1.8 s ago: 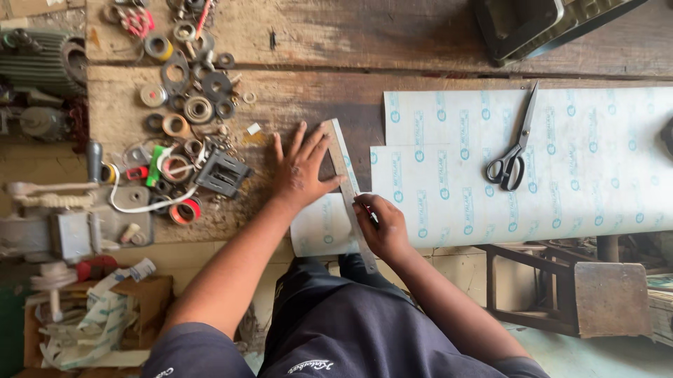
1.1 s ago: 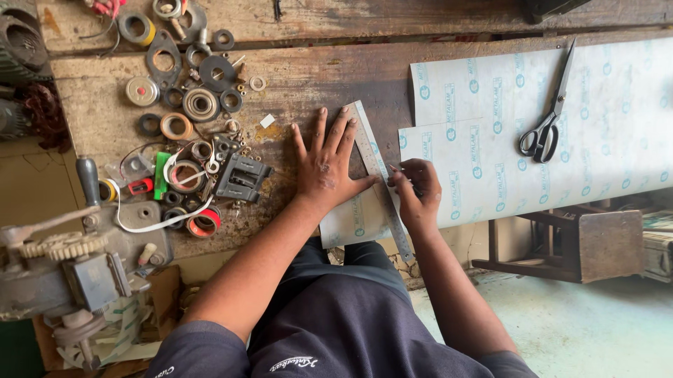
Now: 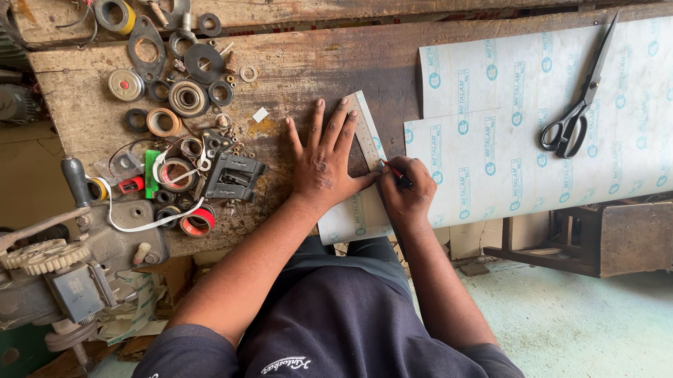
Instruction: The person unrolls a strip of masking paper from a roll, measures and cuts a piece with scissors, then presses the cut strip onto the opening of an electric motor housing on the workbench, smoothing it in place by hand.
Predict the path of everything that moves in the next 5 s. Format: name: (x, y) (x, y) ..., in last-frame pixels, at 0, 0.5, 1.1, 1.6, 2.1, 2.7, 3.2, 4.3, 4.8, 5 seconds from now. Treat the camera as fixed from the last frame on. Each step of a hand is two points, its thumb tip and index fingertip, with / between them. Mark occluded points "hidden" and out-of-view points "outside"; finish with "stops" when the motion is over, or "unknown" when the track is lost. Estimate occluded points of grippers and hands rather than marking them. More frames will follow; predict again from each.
steel ruler: (375, 173) (376, 173) (376, 173) (377, 175) (344, 167) (313, 157) stops
red pen: (396, 173) (396, 175) (397, 176) (406, 174) (401, 172) (420, 157) (400, 105) (403, 121) hidden hidden
long white paper strip: (371, 131) (371, 131) (371, 131) (371, 131) (371, 131) (388, 150) (347, 117) (486, 126) (520, 115) (570, 100)
black-handled scissors: (584, 101) (584, 101) (584, 101) (584, 101) (584, 101) (584, 101) (584, 101) (584, 101) (559, 87) (551, 130)
left hand: (377, 179)/(352, 112) (378, 179)/(352, 112) (378, 177)/(352, 111) (377, 178)/(351, 111) (345, 151)/(350, 123) (364, 138)/(367, 130) (332, 125)/(331, 125) (442, 143)/(438, 143) (471, 132)/(462, 136) (508, 128)/(494, 129)
right hand: (388, 168)/(392, 165) (387, 169)/(392, 165) (387, 168)/(392, 165) (396, 165)/(400, 163) (387, 185)/(392, 168) (407, 159)/(412, 144) (397, 126)/(396, 98) (534, 89)/(541, 62) (530, 116)/(547, 106) (548, 156)/(534, 149)

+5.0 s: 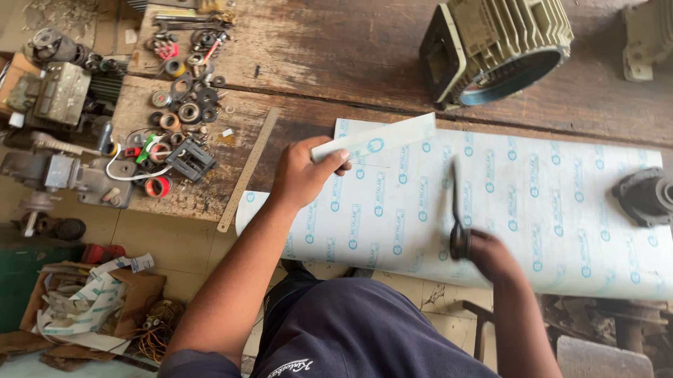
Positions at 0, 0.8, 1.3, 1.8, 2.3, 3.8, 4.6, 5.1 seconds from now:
long white paper strip: (376, 140) (363, 151) (386, 171) (390, 170) (390, 169) (390, 168) (400, 186) (400, 186)
short white paper offcut: hidden hidden hidden hidden hidden hidden (351, 176) (282, 150)
black-handled scissors: (457, 215) (380, 227) (371, 212) (374, 206) (374, 206) (376, 203) (375, 199) (441, 192)
left hand: (345, 153)/(346, 159) (342, 163)/(344, 163) (359, 178)/(355, 180) (362, 177)/(359, 175) (361, 177)/(360, 175) (362, 176)/(362, 175) (358, 183)/(357, 180) (283, 155)/(274, 155)
right hand: (457, 238)/(451, 234) (389, 256)/(375, 249) (376, 248)/(370, 237) (377, 246)/(373, 235) (375, 244)/(373, 234) (372, 242)/(377, 233) (372, 235)/(376, 230) (442, 222)/(449, 209)

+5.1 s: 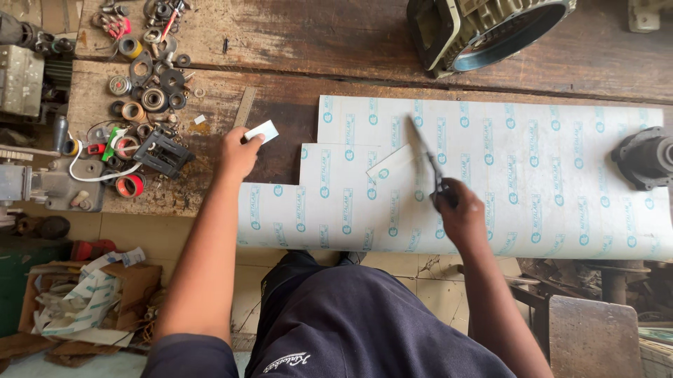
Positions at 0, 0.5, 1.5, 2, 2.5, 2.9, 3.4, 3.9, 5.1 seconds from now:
long white paper strip: (390, 165) (390, 165) (396, 193) (403, 210) (374, 210) (344, 210) (328, 208) (325, 216) (310, 205)
black-handled scissors: (434, 166) (458, 157) stops
left hand: (264, 137)/(255, 137) (373, 177)/(362, 159) (386, 179)/(374, 165) (388, 187)/(391, 180) (372, 178)/(374, 176) (344, 172)/(347, 169) (322, 166)/(329, 167) (316, 168)/(324, 174) (313, 172)/(314, 169)
right hand: (437, 197)/(443, 183) (448, 189)/(459, 170) (394, 187)/(396, 181) (404, 186)/(408, 177) (385, 180)/(387, 176) (358, 174)/(358, 170) (343, 173)/(339, 169) (330, 178)/(327, 176) (319, 175)/(319, 168)

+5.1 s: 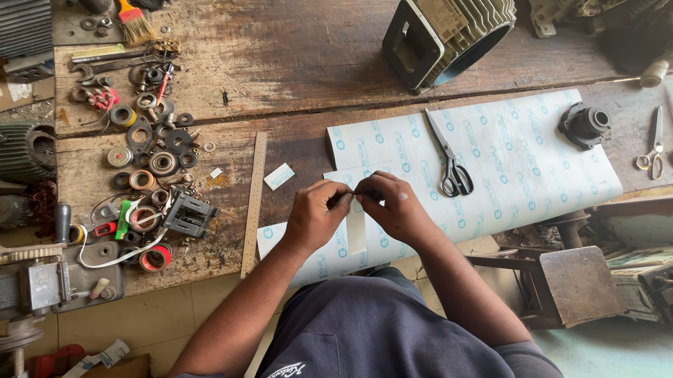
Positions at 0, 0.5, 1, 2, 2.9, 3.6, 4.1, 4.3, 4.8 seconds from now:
long white paper strip: (356, 227) (358, 235) (351, 225) (419, 223) hidden (459, 155) (462, 155) (465, 156) (467, 156)
gold-handled scissors: (656, 149) (656, 149) (656, 149) (656, 149) (660, 142) (581, 151) (576, 163) (566, 188) (571, 206)
left hand: (350, 196)/(349, 194) (353, 199)/(350, 194) (354, 195)/(349, 190) (412, 201)/(413, 198) (482, 155)/(480, 161) (480, 187)/(472, 173) (480, 193)/(477, 171) (484, 194)/(481, 172) (486, 195)/(484, 174)
right hand: (359, 198)/(357, 192) (361, 197)/(361, 194) (359, 196)/(362, 191) (425, 205)/(429, 201) (610, 153)/(625, 148) (558, 163)/(541, 164) (547, 172)/(538, 162) (549, 200)/(532, 189) (584, 222)/(544, 215)

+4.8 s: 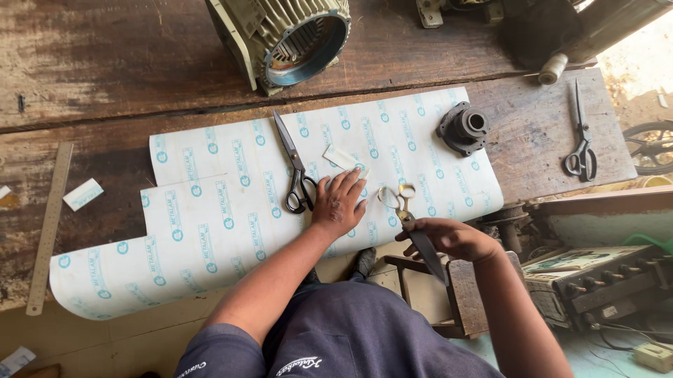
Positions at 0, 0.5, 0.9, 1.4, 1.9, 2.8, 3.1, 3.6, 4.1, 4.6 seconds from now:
gold-handled scissors: (410, 224) (410, 199) (418, 198) (410, 195) (400, 182) (397, 187) (398, 184) (396, 189) (399, 184) (395, 191)
right hand: (438, 239)/(409, 228) (404, 208)/(403, 209) (401, 203)/(405, 207) (400, 193)/(400, 195) (379, 181)/(393, 173) (377, 189)/(392, 182) (375, 190)/(390, 184) (377, 188)/(390, 181) (381, 178)/(390, 177) (376, 187)/(387, 185)

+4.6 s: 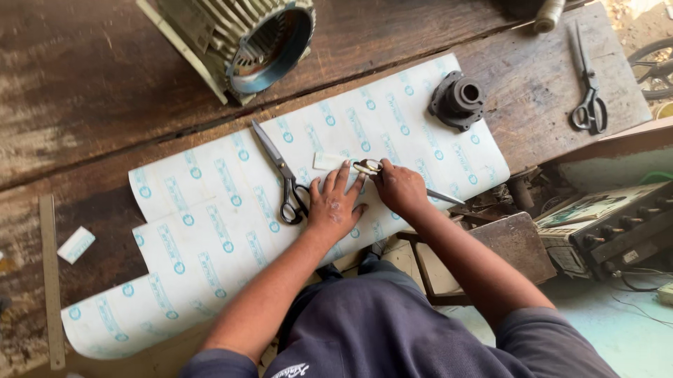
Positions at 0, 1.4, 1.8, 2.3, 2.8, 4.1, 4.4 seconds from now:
long white paper strip: (333, 163) (324, 153) (315, 164) (304, 176) (324, 185) (327, 252) (323, 243)
gold-handled scissors: (394, 178) (403, 155) (409, 190) (383, 175) stops
left hand: (362, 208)/(361, 175) (354, 186)/(357, 170) (340, 157)/(350, 142) (295, 157)/(290, 146) (309, 196)/(296, 176) (328, 233)/(321, 231) (328, 221)/(327, 220)
right hand: (374, 175)/(385, 171) (380, 156)/(392, 149) (387, 191)/(400, 189) (378, 190)/(372, 172) (342, 188)/(341, 176) (334, 234)/(337, 228) (337, 227)/(339, 223)

